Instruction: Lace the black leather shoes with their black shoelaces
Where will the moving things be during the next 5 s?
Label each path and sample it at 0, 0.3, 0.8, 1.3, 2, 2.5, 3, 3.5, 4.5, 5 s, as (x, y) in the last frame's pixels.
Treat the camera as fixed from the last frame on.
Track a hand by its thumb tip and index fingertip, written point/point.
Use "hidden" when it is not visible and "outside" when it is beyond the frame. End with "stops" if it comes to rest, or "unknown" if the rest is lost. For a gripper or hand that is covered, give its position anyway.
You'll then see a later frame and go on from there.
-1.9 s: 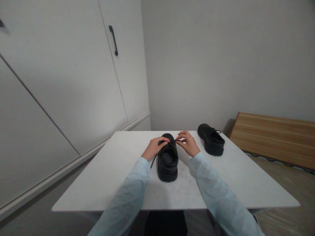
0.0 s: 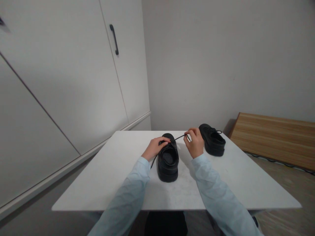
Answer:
black shoelace: (176, 139) (175, 142) (167, 146) (166, 146) (166, 145) (166, 144) (165, 143) (165, 143) (163, 138) (167, 145)
left hand: (168, 142)/(171, 142) (168, 143)/(170, 142) (167, 143)/(165, 145) (167, 145)/(166, 145) (167, 141)/(167, 142) (168, 145)/(166, 139) (163, 144)/(164, 141) (165, 146)/(164, 142) (155, 134)/(155, 133) (158, 136)/(159, 137)
right hand: (187, 136)/(183, 135) (181, 145)/(174, 137) (170, 153)/(168, 139) (170, 152)/(168, 140) stops

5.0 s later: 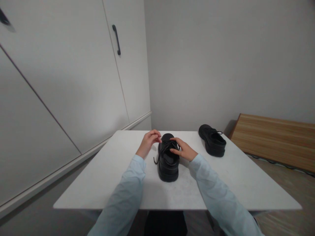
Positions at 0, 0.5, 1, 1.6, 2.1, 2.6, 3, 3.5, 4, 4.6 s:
black shoelace: (166, 145) (166, 145) (171, 143) (172, 143) (173, 143) (172, 143) (172, 143) (173, 143) stops
left hand: (159, 136)/(160, 137) (167, 142)/(169, 139) (167, 144)/(170, 140) (167, 143)/(170, 140) (168, 143)/(170, 140) (167, 144)/(170, 141) (167, 144)/(170, 141) (167, 144)/(170, 141) (166, 138)/(169, 141) (169, 145)/(170, 141)
right hand: (170, 150)/(169, 140) (176, 139)/(177, 140) (174, 142)/(175, 143) (175, 140)/(176, 142) (176, 139)/(177, 141) (176, 139)/(179, 136) (175, 141)/(176, 140) (174, 140)/(176, 142) (176, 140)/(179, 136) (176, 139)/(179, 136)

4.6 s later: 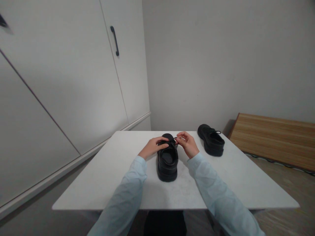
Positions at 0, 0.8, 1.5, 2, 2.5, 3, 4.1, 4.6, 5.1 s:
black shoelace: (174, 141) (174, 143) (177, 140) (177, 140) (178, 140) (174, 143) (167, 143) stops
left hand: (169, 145)/(169, 141) (168, 149)/(169, 141) (168, 149)/(169, 142) (168, 149)/(169, 142) (168, 149)/(169, 142) (167, 143)/(168, 140) (165, 140)/(164, 141) (166, 142)/(163, 138) (166, 140)/(162, 138)
right hand: (176, 139)/(178, 136) (176, 145)/(176, 145) (183, 138)/(184, 137) (184, 134)/(186, 134) (188, 132)/(190, 132) (182, 137)/(177, 137) (170, 151)/(170, 138) (171, 151)/(171, 138) (171, 151)/(174, 142)

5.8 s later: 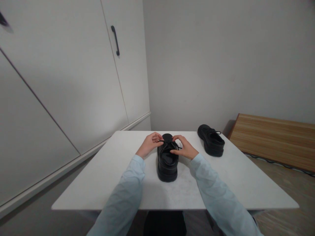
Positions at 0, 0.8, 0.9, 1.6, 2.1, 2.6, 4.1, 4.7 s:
left hand: (165, 143)/(162, 139) (159, 137)/(156, 134) (159, 137)/(156, 133) (159, 137)/(158, 134) (159, 137)/(158, 134) (161, 145)/(160, 141) (156, 134)/(155, 133) (153, 131)/(158, 138)
right hand: (171, 151)/(173, 142) (171, 152)/(172, 140) (171, 151)/(172, 139) (171, 151)/(172, 139) (172, 151)/(172, 139) (172, 151)/(172, 139) (176, 139)/(175, 140) (175, 142)/(175, 143)

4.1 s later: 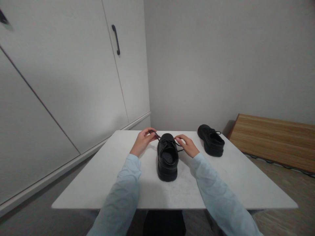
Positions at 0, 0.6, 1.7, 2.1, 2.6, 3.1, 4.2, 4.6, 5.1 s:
black shoelace: (162, 140) (167, 142) (172, 142) (172, 142) (173, 141) (175, 142) stops
left hand: (156, 133)/(155, 132) (153, 130)/(158, 138) (165, 144)/(168, 139) (165, 144)/(168, 139) (166, 142)/(168, 139) (168, 150)/(169, 139) stops
right hand: (176, 139)/(174, 140) (175, 142)/(175, 143) (176, 138)/(177, 139) (175, 142)/(176, 142) (176, 138)/(177, 140) (177, 140)/(177, 141) (180, 143)/(180, 143) (180, 138)/(181, 138) (180, 136)/(181, 137)

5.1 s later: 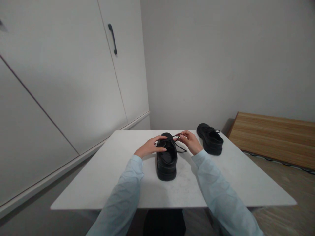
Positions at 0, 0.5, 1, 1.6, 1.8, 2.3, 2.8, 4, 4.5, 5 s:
black shoelace: (176, 140) (176, 141) (176, 141) (176, 141) (176, 140) (176, 140) (177, 139) (179, 139) (173, 140) (168, 140)
left hand: (166, 150)/(168, 139) (166, 150)/(168, 138) (167, 150)/(168, 138) (166, 150)/(168, 139) (166, 150)/(168, 139) (166, 150)/(167, 138) (166, 150)/(168, 138) (166, 150)/(168, 138) (161, 139)/(160, 137) (162, 141)/(161, 141)
right hand: (180, 135)/(181, 136) (178, 137)/(180, 137) (177, 143)/(177, 142) (178, 141)/(180, 141) (178, 139)/(180, 140) (180, 135)/(182, 137) (183, 132)/(185, 134) (181, 134)/(183, 134) (171, 147)/(171, 136) (170, 151)/(170, 138)

